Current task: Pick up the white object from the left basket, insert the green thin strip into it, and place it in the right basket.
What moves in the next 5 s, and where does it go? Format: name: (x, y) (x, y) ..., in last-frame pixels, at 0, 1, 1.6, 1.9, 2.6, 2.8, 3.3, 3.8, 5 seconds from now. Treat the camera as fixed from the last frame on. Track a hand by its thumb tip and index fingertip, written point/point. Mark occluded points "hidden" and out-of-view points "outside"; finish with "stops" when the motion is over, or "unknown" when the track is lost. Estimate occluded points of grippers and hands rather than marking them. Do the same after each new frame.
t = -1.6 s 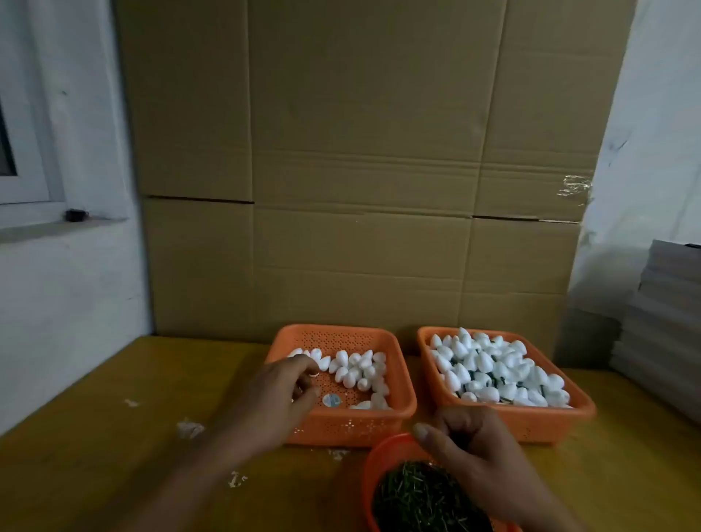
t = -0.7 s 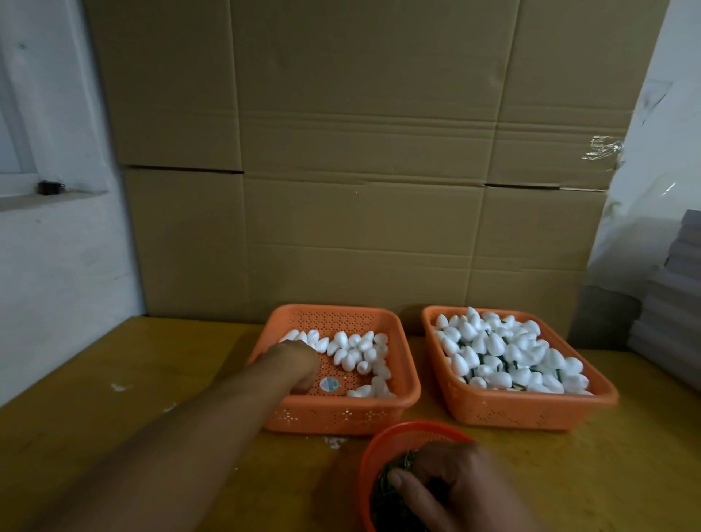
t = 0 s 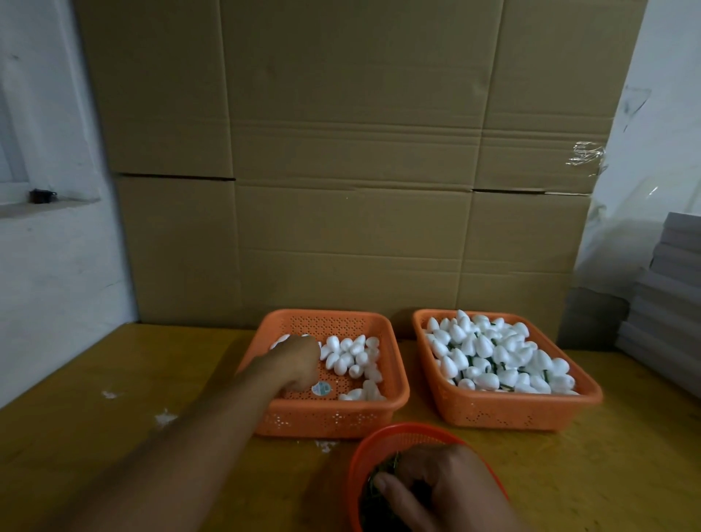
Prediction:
white foam bud: hidden (353, 414) (359, 421) (356, 429) (361, 429) (360, 427) (351, 418) (350, 422) (360, 428)
left hand: (310, 367)/(321, 349) (375, 417)/(378, 413) (360, 439)/(377, 407) (360, 443)/(367, 402) (375, 434)/(360, 426) (376, 423)/(364, 417) (345, 395)/(378, 401) (347, 396)/(380, 404) (359, 402)/(384, 417)
right hand: (370, 484)/(395, 486) (374, 483)/(397, 479) (373, 487)/(399, 489) (378, 485)/(409, 493) (384, 509)/(392, 473) (389, 525)/(404, 494) (402, 505)/(400, 496) (382, 471)/(416, 477) (381, 478)/(402, 472)

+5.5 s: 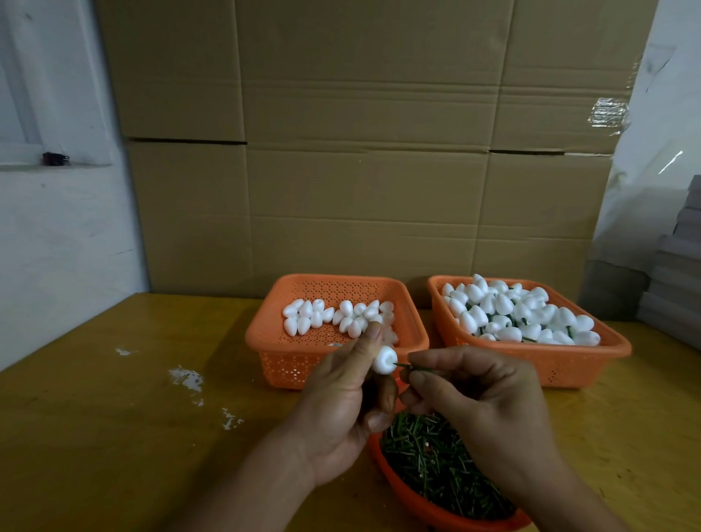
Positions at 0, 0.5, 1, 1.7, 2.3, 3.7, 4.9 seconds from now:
white foam bud: (383, 360) (386, 360) (394, 359) (411, 327) (409, 329) hidden hidden
left hand: (384, 329)/(408, 356) (384, 329)/(405, 339) (397, 337)/(391, 356) (415, 342)/(412, 318) (414, 344)/(417, 325) (401, 359)/(416, 393) (315, 314)/(317, 323)
right hand: (415, 378)/(407, 357) (402, 377)/(395, 358) (405, 378)/(401, 359) (411, 362)/(395, 361) (412, 363)/(395, 357) (497, 316)/(513, 311) (470, 362)/(454, 345)

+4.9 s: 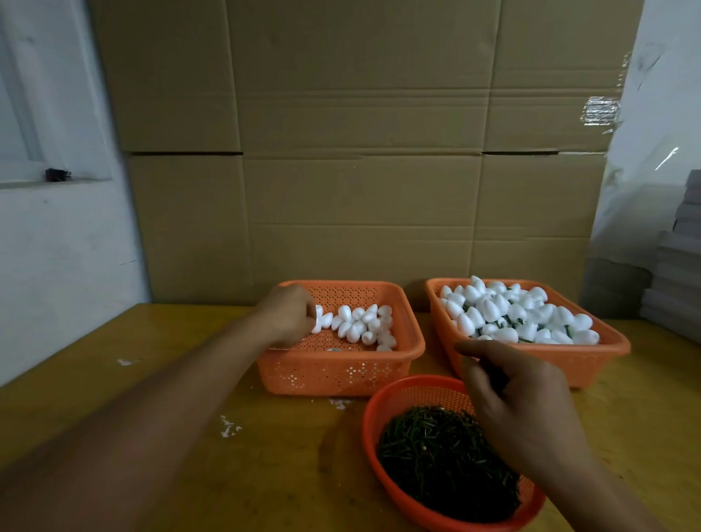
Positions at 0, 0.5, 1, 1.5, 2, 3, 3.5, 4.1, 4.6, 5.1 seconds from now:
white foam bud: hidden hidden hidden (339, 322) (384, 356) (386, 354) (380, 355) (382, 363) (385, 367) (387, 371)
left hand: (311, 319)/(314, 329) (306, 346)/(314, 303) (307, 348)/(316, 331) (342, 331)/(349, 314) (389, 365)/(396, 339) (380, 337)/(400, 346) (374, 333)/(398, 350) (378, 334)/(402, 361) (383, 338)/(406, 367) (387, 338)/(403, 369)
right hand: (463, 363)/(447, 347) (459, 369)/(442, 357) (458, 370)/(442, 360) (455, 374)/(438, 363) (440, 395)/(422, 381) (430, 458)/(427, 450) (423, 399)/(433, 410) (436, 375)/(424, 358) (432, 377)/(421, 361) (423, 385)/(417, 372)

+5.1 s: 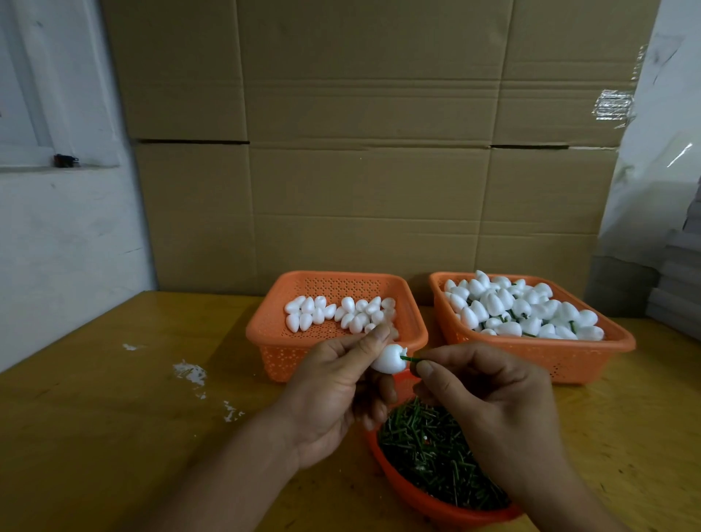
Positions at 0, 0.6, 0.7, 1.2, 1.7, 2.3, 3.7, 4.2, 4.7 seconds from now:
white foam bud: (390, 359) (400, 355) (401, 352) (403, 349) (399, 351) (441, 318) hidden hidden hidden
left hand: (391, 326)/(406, 356) (397, 341)/(412, 359) (401, 354)/(414, 358) (411, 353)/(418, 356) (412, 352)/(412, 364) (409, 358)/(428, 361) (418, 364)/(416, 390) (333, 297)/(340, 303) (350, 353)/(346, 321)
right hand: (426, 373)/(420, 360) (414, 378)/(411, 377) (412, 378)/(412, 377) (413, 372)/(410, 377) (410, 373)/(405, 384) (447, 340)/(446, 344) (509, 306)/(514, 315) (464, 358)/(476, 377) (456, 368)/(463, 383)

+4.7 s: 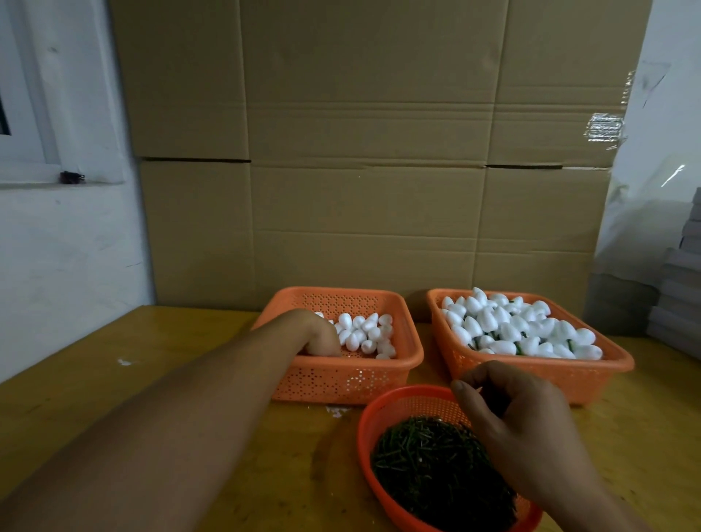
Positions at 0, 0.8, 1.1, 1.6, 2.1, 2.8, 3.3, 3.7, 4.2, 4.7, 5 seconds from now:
white foam bud: hidden (360, 345) (366, 325) (388, 340) (383, 351) (382, 361) (376, 358) (376, 368) (385, 380) (394, 386) (398, 372)
thin green stem: hidden hidden hidden hidden hidden hidden (416, 384) (402, 381) (401, 385) hidden hidden
left hand: (346, 370)/(343, 337) (357, 358)/(365, 343) (362, 336)/(375, 318) (386, 349)/(403, 324) (390, 363)/(402, 340) (373, 342)/(401, 352) (372, 337)/(398, 340) (371, 337)/(394, 373) (388, 350)/(392, 390) (403, 374)/(399, 388) (413, 374)/(409, 367)
right hand: (450, 387)/(457, 403) (449, 390)/(455, 403) (447, 393)/(453, 408) (429, 422)/(421, 415) (398, 480)/(407, 445) (411, 453)/(411, 438) (413, 413)/(419, 403) (413, 411)/(402, 383) (406, 407)/(398, 387) (402, 408)/(397, 384) (399, 409)/(400, 396)

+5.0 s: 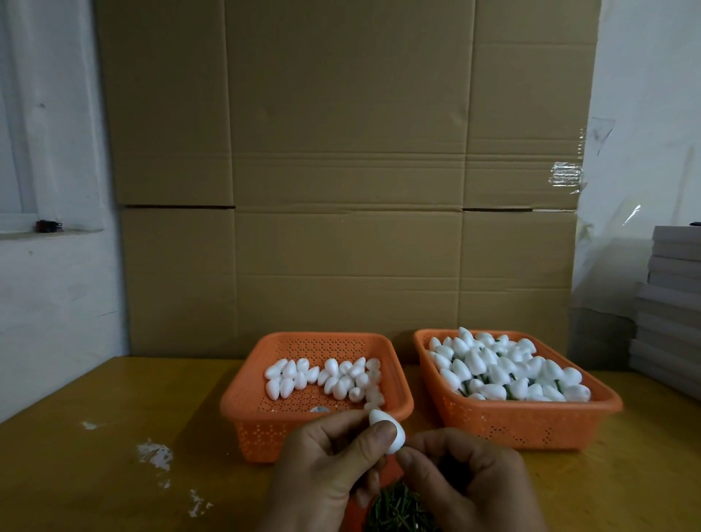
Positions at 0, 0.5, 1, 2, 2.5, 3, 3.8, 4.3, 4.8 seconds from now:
left hand: (402, 436)/(398, 423) (404, 431)/(413, 425) (407, 434)/(400, 409) (411, 461)/(419, 470) (416, 467)/(422, 472) (408, 464)/(403, 494) (360, 372)/(366, 381) (379, 402)/(378, 383) (372, 409)/(372, 389)
right hand: (390, 472)/(391, 459) (398, 467)/(396, 466) (400, 465)/(392, 469) (512, 360)/(514, 380) (503, 350)/(517, 370) (499, 352)/(490, 371) (439, 449)/(423, 437) (436, 455)/(421, 443) (433, 458)/(421, 447)

